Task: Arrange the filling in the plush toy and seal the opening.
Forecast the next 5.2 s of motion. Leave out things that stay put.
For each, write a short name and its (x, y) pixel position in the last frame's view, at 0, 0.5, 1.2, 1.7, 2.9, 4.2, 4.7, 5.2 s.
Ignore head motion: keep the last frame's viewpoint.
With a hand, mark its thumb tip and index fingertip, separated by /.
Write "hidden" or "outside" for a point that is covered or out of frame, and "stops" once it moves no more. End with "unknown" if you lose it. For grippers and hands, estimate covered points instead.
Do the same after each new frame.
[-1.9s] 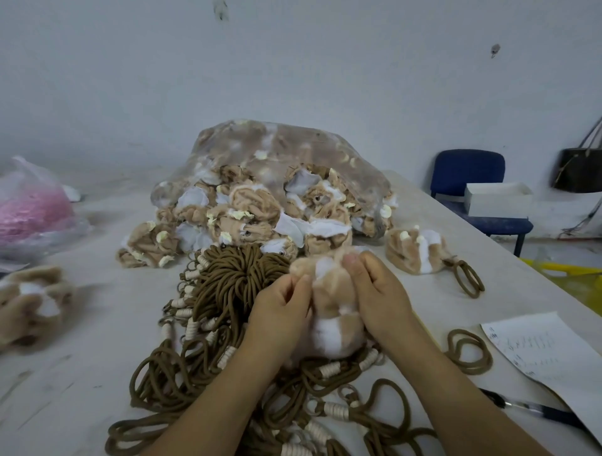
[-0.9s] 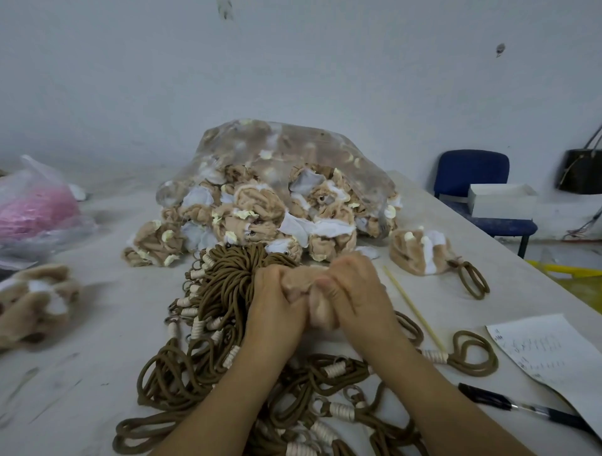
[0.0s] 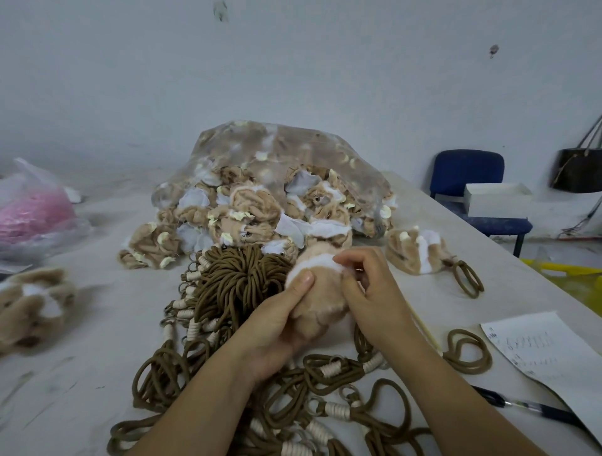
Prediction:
tan and white plush toy: (318, 287) (283, 265) (247, 260) (279, 259) (277, 261) (300, 291) (313, 296) (305, 301)
thin wooden stick: (420, 325) (378, 289) (305, 282) (311, 286) (313, 290) (336, 292) (329, 287) (323, 281)
left hand: (316, 275)/(335, 282) (282, 262)/(301, 257) (253, 259)/(273, 247) (293, 270)/(305, 273) (264, 260)/(292, 258) (277, 257)/(292, 254) (307, 274)/(306, 291) (285, 262)/(296, 276)
right hand: (342, 271)/(333, 258) (386, 293)/(396, 292) (326, 281)/(326, 288) (318, 284)/(320, 292) (317, 287)/(317, 297) (322, 286)/(327, 300) (317, 284)/(318, 297) (327, 284)/(326, 293)

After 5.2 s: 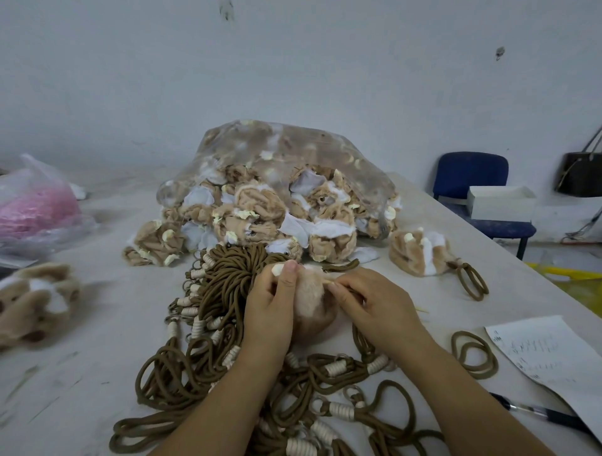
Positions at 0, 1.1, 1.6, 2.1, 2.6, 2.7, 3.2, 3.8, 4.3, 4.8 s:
tan and white plush toy: (310, 301) (319, 306) (317, 302) (319, 312) (322, 325) (324, 327) (344, 308) (340, 300) stops
left hand: (291, 262)/(302, 275) (300, 265)/(314, 268) (293, 264)/(301, 288) (295, 264)/(314, 268) (296, 266)/(326, 285) (297, 268)/(328, 286) (328, 250)/(341, 283) (318, 251)/(336, 258) (308, 249)/(330, 257) (318, 251)/(335, 262)
right hand: (333, 284)/(331, 294) (333, 288)/(330, 301) (326, 285)/(321, 295) (331, 293)/(329, 301) (322, 296)/(345, 318) (317, 294)/(335, 318) (344, 278)/(354, 302) (352, 278)/(363, 298) (348, 278)/(357, 299) (348, 277)/(353, 298)

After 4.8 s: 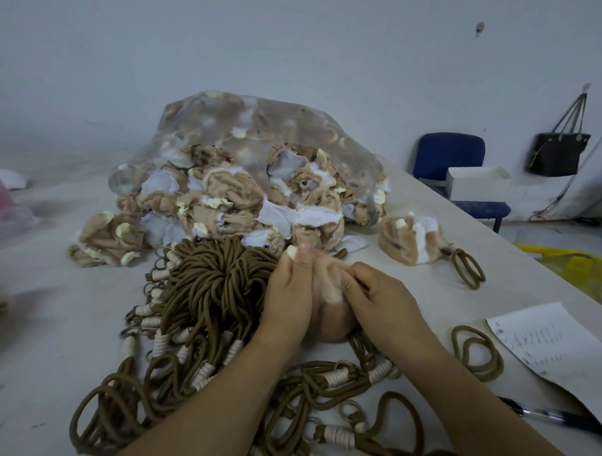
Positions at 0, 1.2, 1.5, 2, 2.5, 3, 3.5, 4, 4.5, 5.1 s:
tan and white plush toy: (329, 299) (317, 287) (328, 289) (317, 269) (335, 255) (324, 274) (333, 273) (331, 275) stops
thin wooden stick: hidden (338, 280) (347, 276) (355, 270) (358, 270) (361, 269) (364, 269) (369, 269) (367, 272) (373, 272)
left hand: (303, 244)/(323, 257) (281, 238)/(297, 249) (297, 242)/(314, 258) (282, 236)/(295, 229) (332, 247)/(307, 209) (286, 239)/(298, 244) (320, 245)/(320, 229) (323, 257)/(316, 236) (308, 261)/(322, 246) (331, 248)/(315, 247)
right hand: (339, 274)/(345, 298) (344, 284)/(348, 299) (353, 282)/(352, 300) (372, 278)/(375, 293) (379, 271)/(376, 288) (374, 276)/(380, 298) (376, 274)/(383, 297) (381, 273)/(390, 290) (377, 277)/(384, 295) (382, 276)/(401, 297)

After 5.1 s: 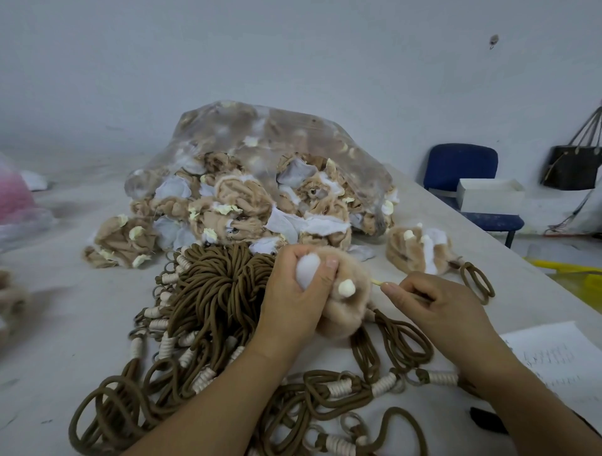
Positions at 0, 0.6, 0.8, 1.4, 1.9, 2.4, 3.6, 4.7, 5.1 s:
tan and white plush toy: (339, 290) (344, 295) (338, 295) (339, 298) (341, 295) (338, 295) (342, 294) (346, 303) (340, 284)
left hand: (337, 259)/(321, 256) (331, 258)/(337, 269) (320, 255)/(328, 263) (321, 259)/(329, 265) (329, 256)/(335, 270) (319, 251)/(323, 262) (321, 252)/(338, 257) (333, 268)/(341, 281) (333, 257)/(330, 258)
right hand: (388, 288)/(406, 310) (369, 291)/(386, 323) (362, 291)/(376, 323) (376, 293)/(395, 314) (362, 290)/(384, 324) (375, 291)/(396, 310) (380, 285)/(396, 315) (376, 292)/(397, 319) (366, 286)/(390, 319)

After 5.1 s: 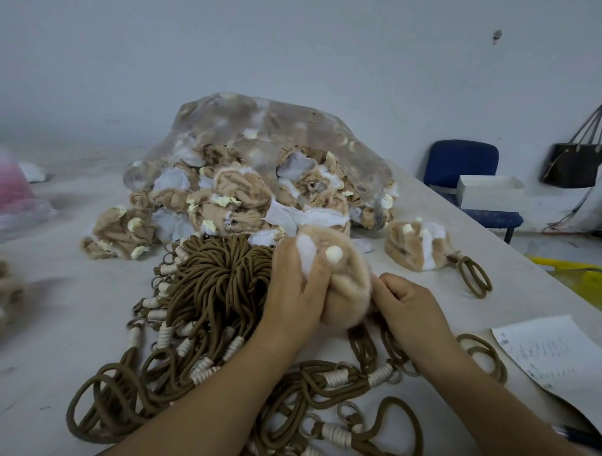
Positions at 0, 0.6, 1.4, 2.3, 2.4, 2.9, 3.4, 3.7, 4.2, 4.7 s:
tan and white plush toy: (339, 275) (336, 284) (344, 283) (328, 264) (332, 262) (339, 264) (345, 270) (351, 269) (337, 263) (338, 270)
left hand: (331, 248)/(328, 249) (314, 255)/(327, 251) (328, 266)/(349, 245) (304, 259)/(315, 235) (311, 250)/(321, 225) (331, 255)/(338, 240) (343, 257)/(352, 244) (350, 257)/(362, 253) (327, 244)/(335, 231) (324, 241)/(336, 245)
right hand: (365, 278)/(387, 310) (382, 280)/(408, 308) (377, 279)/(392, 307) (377, 281)/(384, 299) (376, 280)/(388, 302) (374, 281)/(388, 302) (373, 284)/(395, 311) (365, 287)/(365, 307) (368, 283)/(378, 304) (371, 282)/(382, 306)

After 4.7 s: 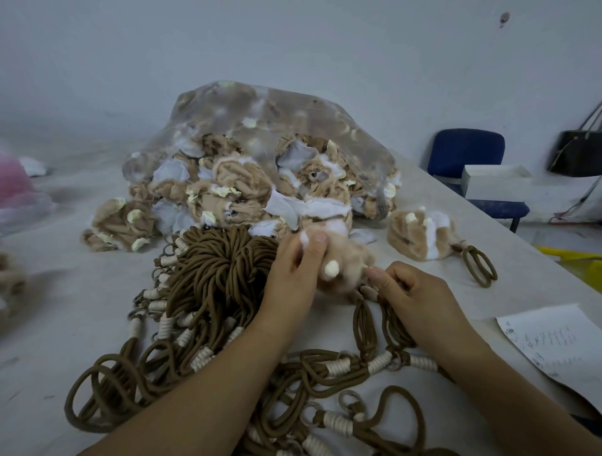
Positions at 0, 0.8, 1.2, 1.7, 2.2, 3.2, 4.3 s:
tan and white plush toy: (339, 259) (341, 259) (348, 267) (336, 266) (339, 261) (342, 259) (336, 260)
left hand: (325, 229)/(337, 233) (333, 239)/(342, 236) (338, 242)/(356, 253) (315, 227)/(331, 236) (321, 232)/(334, 239) (320, 241)/(333, 236) (313, 239)/(328, 243)
right hand: (373, 270)/(384, 295) (382, 270)/(404, 296) (379, 271)/(390, 294) (382, 269)/(395, 285) (377, 270)/(397, 294) (381, 267)/(402, 292) (375, 271)/(394, 296)

